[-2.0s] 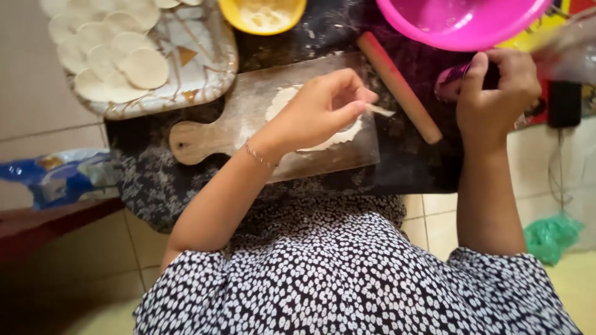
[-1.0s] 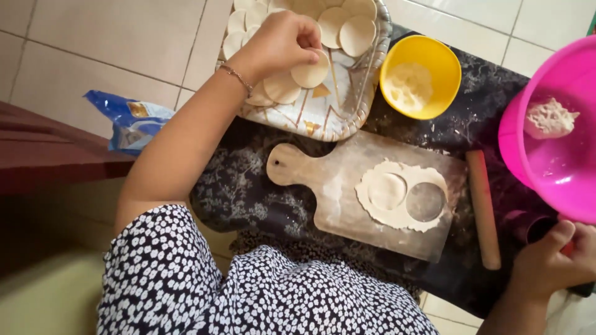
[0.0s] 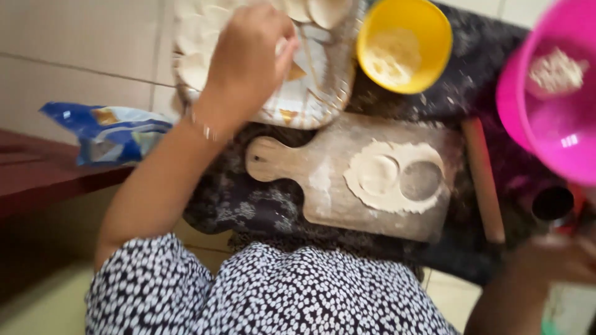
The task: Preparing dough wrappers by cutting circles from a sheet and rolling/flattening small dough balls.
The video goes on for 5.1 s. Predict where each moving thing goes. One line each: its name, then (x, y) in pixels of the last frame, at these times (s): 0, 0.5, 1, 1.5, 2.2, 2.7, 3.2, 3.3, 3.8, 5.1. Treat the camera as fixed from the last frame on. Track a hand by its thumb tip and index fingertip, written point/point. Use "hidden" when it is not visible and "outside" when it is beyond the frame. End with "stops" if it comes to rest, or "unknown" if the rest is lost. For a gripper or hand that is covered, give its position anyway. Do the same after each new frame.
round dough wrapper: (265, 54) (256, 72) stops
round dough wrapper: (378, 175) (376, 171) (376, 174) (379, 175) (383, 179) (390, 182) (393, 180) (385, 183) (306, 56) (291, 44)
left hand: (296, 44)/(289, 45) (366, 157)/(366, 149) (358, 177)/(362, 165) (366, 188)/(371, 168) (366, 181)/(377, 159) (374, 182)/(379, 154) (394, 186)/(395, 161) (394, 186)/(397, 169) (305, 45)/(312, 55) outside
right hand: (556, 214)/(573, 214) (391, 177)/(398, 158) (388, 178)/(394, 162) (386, 188)/(394, 162) (387, 188)/(394, 162) (390, 185)/(396, 159) (390, 180)/(401, 168) (388, 184)/(399, 173) (431, 166)/(425, 166) (450, 155)/(456, 150)

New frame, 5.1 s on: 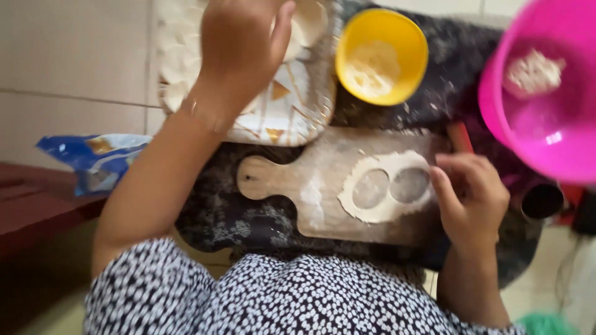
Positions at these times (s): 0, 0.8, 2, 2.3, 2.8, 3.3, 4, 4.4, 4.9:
left hand: (289, 16)/(278, 17) (371, 167)/(375, 159) (385, 208)/(382, 211) (352, 191)/(354, 174) (372, 195)/(381, 184) (389, 218)/(390, 201) (366, 214)/(374, 203) (374, 208)/(372, 189) (384, 206)/(384, 199)
right hand: (435, 168)/(440, 162) (412, 176)/(414, 163) (430, 196)/(417, 200) (442, 197)/(436, 178) (432, 194)/(430, 194) (433, 194)/(435, 197) (395, 202)/(393, 190) (396, 213)/(399, 193) (403, 205)/(401, 172)

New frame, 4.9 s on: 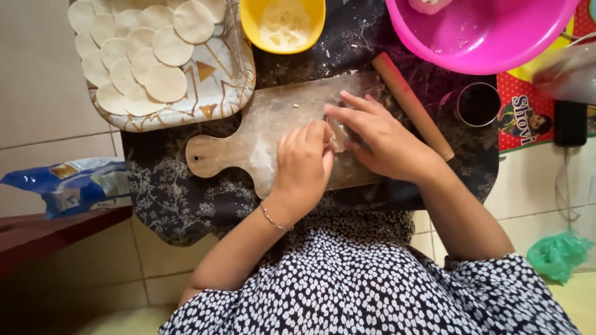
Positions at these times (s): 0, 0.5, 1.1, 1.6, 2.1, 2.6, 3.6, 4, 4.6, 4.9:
dough sheet scrap: (332, 138) (335, 119) (275, 97) (273, 94) (271, 91) (252, 90) (251, 91) (257, 91) stops
large rough dough lump: (429, 5) (429, 5) (429, 5) (429, 5) (429, 5) (438, 5) (450, 5) (453, 19) outside outside
left hand: (332, 150)/(326, 141) (325, 117)/(316, 100) (265, 51)/(299, 54) (205, 55)/(242, 77) (267, 56)/(281, 53) (239, 53)/(259, 90) (243, 57)/(258, 91) (250, 58)/(264, 89) stops
right hand: (346, 142)/(329, 108) (338, 130)/(336, 118) (272, 98)/(276, 93) (295, 108)/(284, 106) outside (398, 1)/outside outside/(448, 4) (463, 12)/(456, 1) outside (429, 20)/outside

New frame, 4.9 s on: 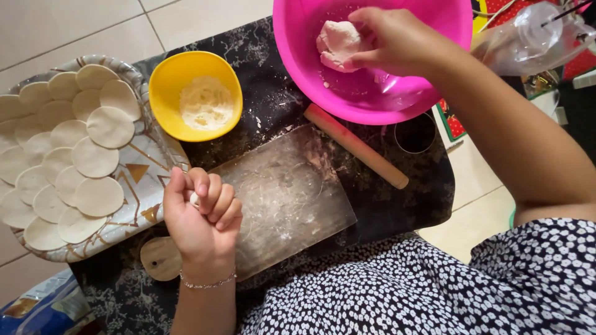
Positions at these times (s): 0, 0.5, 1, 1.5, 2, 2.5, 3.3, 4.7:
dough sheet scrap: (194, 199) (193, 198) (191, 199) (191, 198) (192, 198) (224, 190) (327, 56) (363, 33)
large rough dough lump: (341, 46) (334, 54) (333, 58) (339, 61) (335, 66) stops
left hand: (181, 167)/(200, 196) (180, 167)/(200, 195) (178, 167)/(198, 195) (177, 167)/(197, 194) (178, 167)/(198, 193) (222, 164)/(238, 141) (313, 25)/(360, 23) (364, 15)/(377, 4)
right hand: (348, 67)/(351, 25) (347, 54)/(362, 54) (351, 40)/(332, 26) (358, 46)/(351, 47) (359, 53)/(355, 57) (372, 52)/(356, 50) (331, 80)/(323, 69) (474, 42)/(442, 34)

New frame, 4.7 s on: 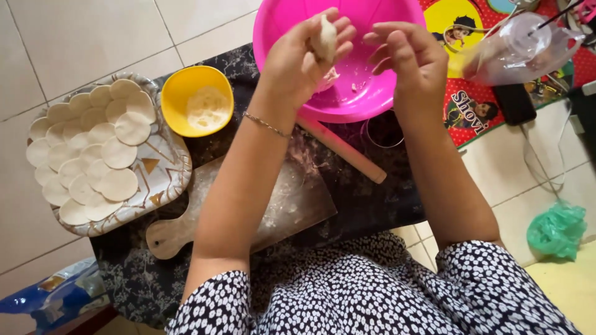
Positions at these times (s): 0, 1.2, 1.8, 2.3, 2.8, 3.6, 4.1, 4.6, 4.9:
dough sheet scrap: (324, 39) (350, 36) (282, 134) (281, 148) (288, 144) (280, 150) (274, 154) (278, 137) (282, 139)
left hand: (319, 24)/(336, 17) (251, 14)/(301, 12) (180, 149)/(212, 147) (191, 151)/(218, 151) (192, 151)/(218, 152) (224, 155)/(228, 150) (217, 164)/(224, 159) (205, 168)/(216, 164) (213, 158)/(224, 159)
right hand: (393, 33)/(374, 31) (366, 5)/(348, 21) (274, 99)/(266, 125) (274, 120)/(270, 142) (276, 116)/(278, 144) (276, 107)/(283, 152) (258, 144)/(252, 145) (263, 141)/(267, 129) (265, 132)/(262, 144)

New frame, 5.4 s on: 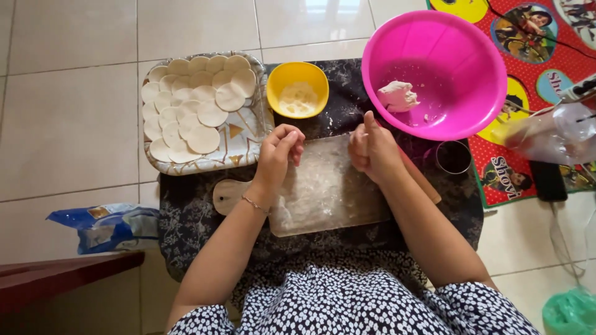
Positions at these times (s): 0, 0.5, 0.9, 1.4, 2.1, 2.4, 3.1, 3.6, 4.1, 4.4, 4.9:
dough sheet scrap: (363, 142) (369, 147) (361, 137) (362, 144) (364, 141) (371, 141) (365, 137) (373, 145) (380, 152) stops
right hand: (368, 112)/(357, 141) (373, 111)/(360, 139) (368, 117)/(353, 128) (362, 121)/(356, 134) (364, 129)/(350, 125) (374, 121)/(362, 132) (373, 122)/(350, 125) (387, 115)/(378, 150) (384, 116)/(376, 143) (392, 114)/(380, 150) (386, 116)/(373, 136)

